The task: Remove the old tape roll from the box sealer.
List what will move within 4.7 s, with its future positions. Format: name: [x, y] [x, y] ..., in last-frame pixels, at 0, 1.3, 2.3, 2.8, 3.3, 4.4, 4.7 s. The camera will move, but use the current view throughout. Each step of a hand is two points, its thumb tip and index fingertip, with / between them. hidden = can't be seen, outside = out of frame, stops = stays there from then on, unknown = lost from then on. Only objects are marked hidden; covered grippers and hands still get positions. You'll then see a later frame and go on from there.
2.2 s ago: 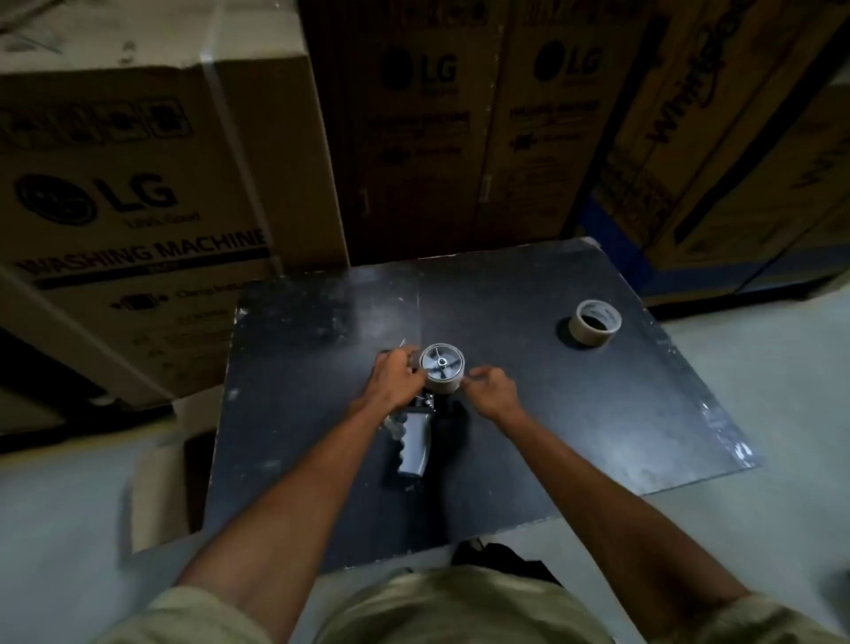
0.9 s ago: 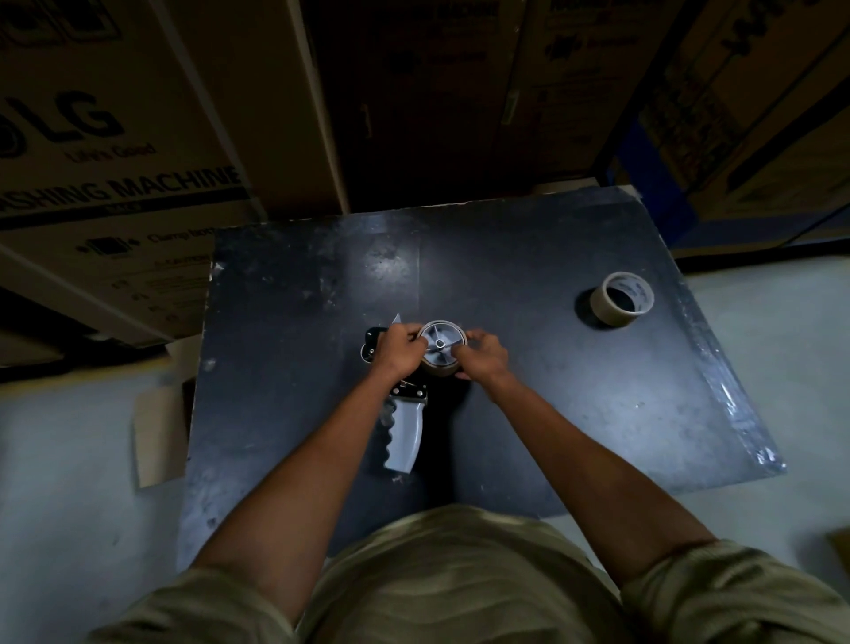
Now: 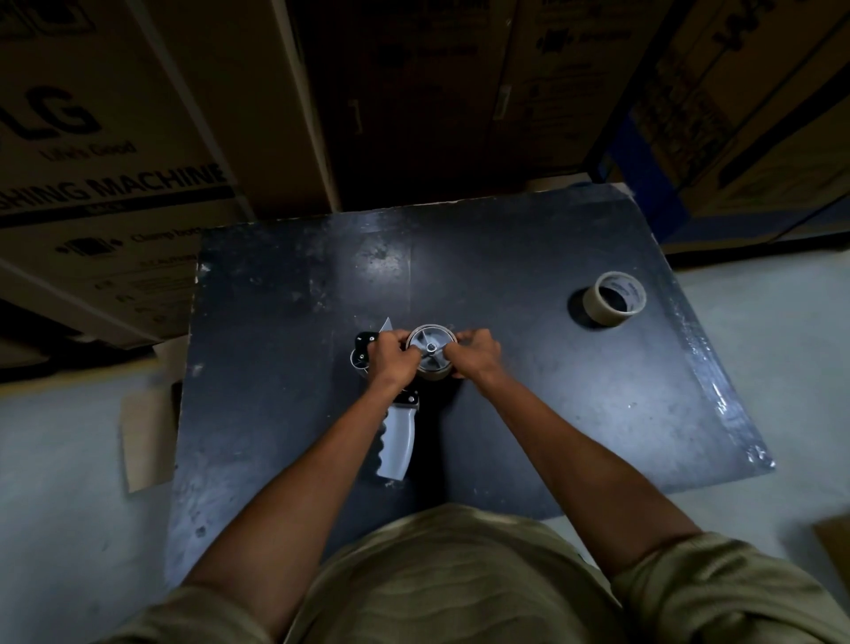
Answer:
left hand: [415, 351]/[419, 341] [409, 352]/[414, 362] [418, 349]/[415, 359] [417, 348]/[419, 347] [415, 351]/[422, 353] [419, 360]/[415, 369] [430, 351]/[415, 362]
right hand: [443, 348]/[449, 346] [442, 346]/[450, 346] [435, 345]/[443, 338] [437, 349]/[450, 352] [441, 351]/[453, 352] [445, 355]/[464, 358] [443, 353]/[450, 354]

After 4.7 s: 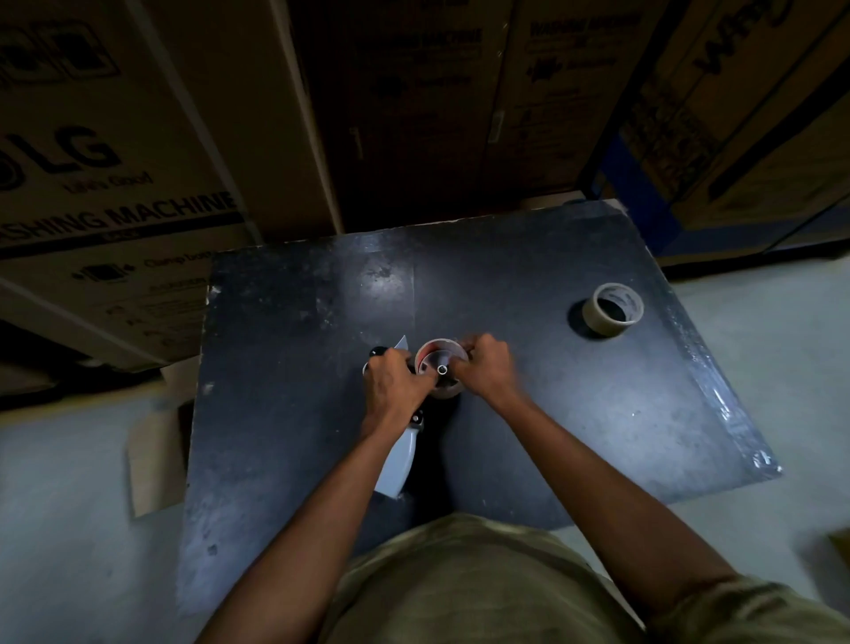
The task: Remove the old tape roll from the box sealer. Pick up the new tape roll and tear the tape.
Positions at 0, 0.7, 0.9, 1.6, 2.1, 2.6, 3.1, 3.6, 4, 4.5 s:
used-up tape roll with red and white core: [441, 365] [442, 364] [436, 360] [438, 349] [472, 352] [556, 400] [677, 407] stops
left hand: [436, 364]/[422, 376] [427, 432]/[390, 375] [426, 429]/[382, 373] [440, 423]/[388, 373] [451, 432]/[388, 384] [514, 445]/[498, 409] [601, 431]/[597, 409] [633, 413]/[628, 393] [621, 381]/[615, 361] [555, 379]/[546, 353]
right hand: [449, 366]/[455, 367] [428, 399]/[451, 357] [423, 392]/[447, 355] [426, 379]/[448, 345] [457, 381]/[486, 345] [541, 428]/[574, 398] [667, 428]/[697, 407] [681, 424]/[706, 394] [693, 377]/[698, 351] [602, 374]/[613, 333]

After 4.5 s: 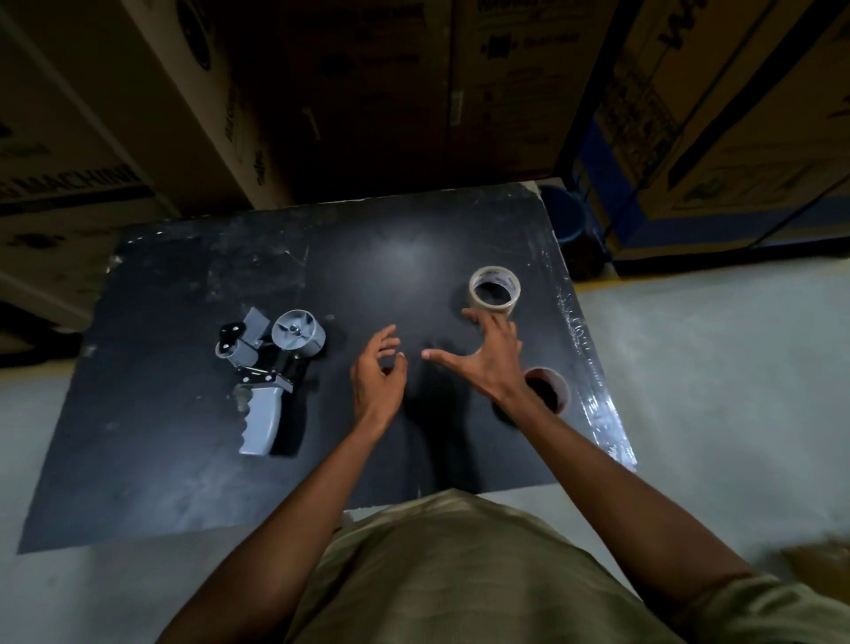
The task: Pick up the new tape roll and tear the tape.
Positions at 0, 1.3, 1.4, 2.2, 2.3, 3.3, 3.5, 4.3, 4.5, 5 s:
grey and black handheld tape dispenser: [264, 372] [262, 373] [263, 372] [257, 370] [258, 367] [179, 325] [188, 329] [210, 324] [208, 318] [202, 312]
left hand: [399, 357]/[394, 331] [207, 417]/[209, 400] [212, 416]/[211, 399] [222, 410]/[223, 394] [221, 408]/[225, 392] [54, 333]/[149, 341] [91, 325]/[154, 339] [107, 320]/[171, 336] [102, 312]/[160, 339] [97, 318]/[162, 334]
right hand: [425, 352]/[462, 313] [245, 424]/[286, 399] [245, 421]/[271, 409] [241, 413]/[240, 416] [243, 407]/[242, 412] [133, 412]/[146, 413] [138, 418]/[159, 416] [153, 390]/[190, 389] [149, 383]/[182, 383] [145, 374]/[172, 375]

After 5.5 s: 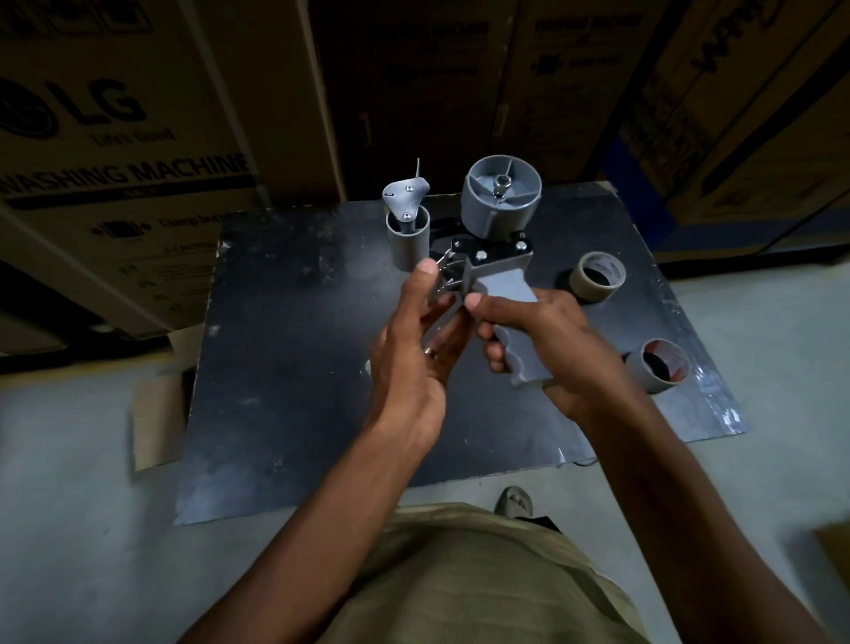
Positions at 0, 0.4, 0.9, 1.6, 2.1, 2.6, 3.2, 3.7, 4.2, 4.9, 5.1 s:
grey and black handheld tape dispenser: [479, 256] [457, 282] [428, 326] [426, 349] [435, 346] [449, 342] stops
brown packing tape roll: [598, 276] [598, 276] [598, 276] [598, 276] [598, 276] [598, 276] [563, 297] [546, 289] [542, 285] [530, 271] [528, 274]
left hand: [431, 272]/[451, 290] [359, 323]/[389, 330] [356, 349]/[375, 352] [359, 354]/[378, 360] [389, 346]/[406, 351] [499, 322]/[519, 331] [578, 310]/[532, 272] [568, 288]/[526, 260] [547, 277]/[532, 263] [537, 250]/[519, 259] [525, 240]/[524, 267]
right hand: [468, 301]/[471, 308] [451, 331]/[454, 332] [426, 371]/[430, 369] [425, 388]/[430, 386] [440, 369]/[448, 392] [594, 320]/[595, 305] [564, 269]/[580, 295] [558, 271]/[536, 278] [555, 275]/[537, 278] [547, 276]/[523, 265] [547, 282]/[522, 264]

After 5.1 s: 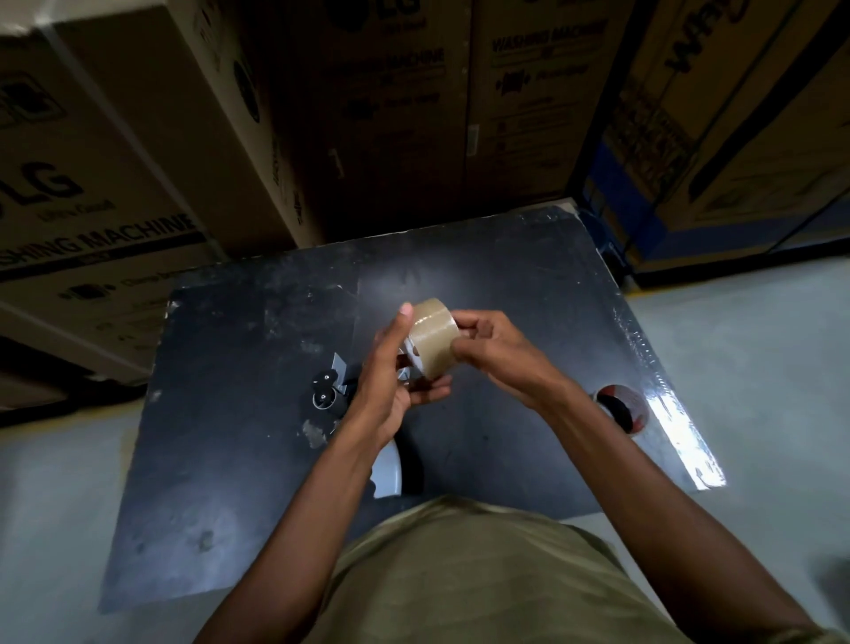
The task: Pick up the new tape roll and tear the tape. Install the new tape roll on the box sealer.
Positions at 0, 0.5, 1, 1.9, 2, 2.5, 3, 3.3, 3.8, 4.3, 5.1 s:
brown packing tape roll: [432, 339] [434, 336] [438, 336] [435, 336] [437, 334] [423, 340] [445, 368] [445, 386] [429, 413] [384, 386] [374, 357]
left hand: [412, 310]/[432, 329] [435, 323]/[426, 296] [421, 305]/[431, 313] [411, 303]/[438, 318] [413, 303]/[436, 315] [391, 308]/[441, 333] [429, 355]/[422, 341] [416, 366]/[420, 372] [398, 391]/[402, 398] [324, 378]/[331, 378] [330, 373]/[344, 331]
right hand: [450, 349]/[423, 329] [450, 340]/[422, 324] [448, 342]/[423, 319] [438, 352]/[422, 323] [440, 331]/[424, 321] [431, 361]/[419, 339] [455, 298]/[458, 367] [466, 316]/[451, 383] [418, 433]/[406, 391] [387, 417]/[376, 359] [384, 396]/[360, 333]

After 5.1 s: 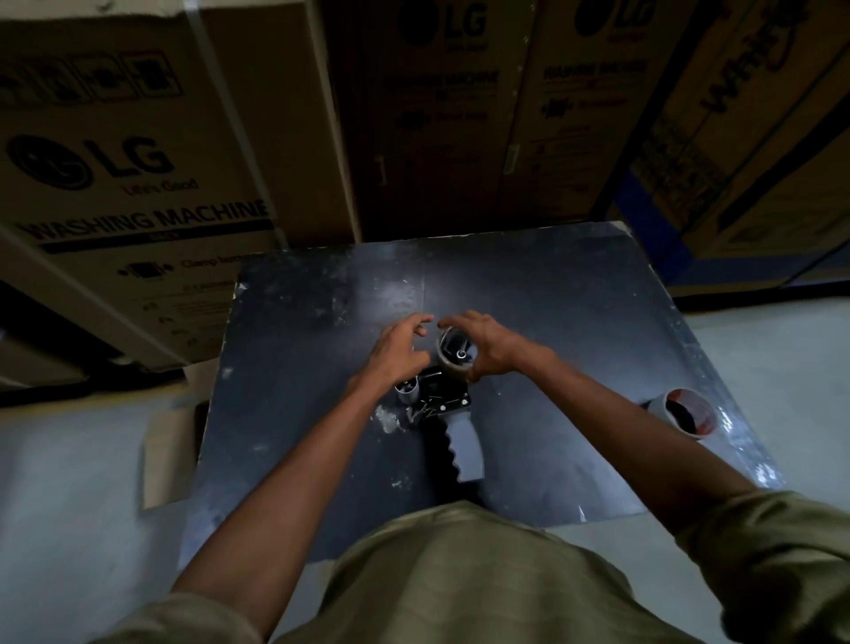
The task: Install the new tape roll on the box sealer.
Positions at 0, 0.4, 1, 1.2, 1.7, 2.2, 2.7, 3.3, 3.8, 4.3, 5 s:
left hand: [418, 359]/[430, 320] [428, 358]/[430, 320] [465, 375]/[456, 320] [474, 372]/[458, 324] [466, 376]/[450, 324] [470, 377]/[452, 325] [470, 377]/[453, 328] [471, 379]/[453, 333] [468, 381]/[451, 334] [468, 384]/[452, 334] [440, 385]/[429, 370]
right hand: [469, 385]/[445, 324] [465, 385]/[449, 310] [469, 379]/[458, 327] [468, 375]/[468, 337] [464, 379]/[461, 334] [468, 382]/[466, 327] [468, 384]/[466, 329] [469, 387]/[464, 337] [466, 388]/[463, 339] [468, 388]/[466, 339] [472, 394]/[485, 346]

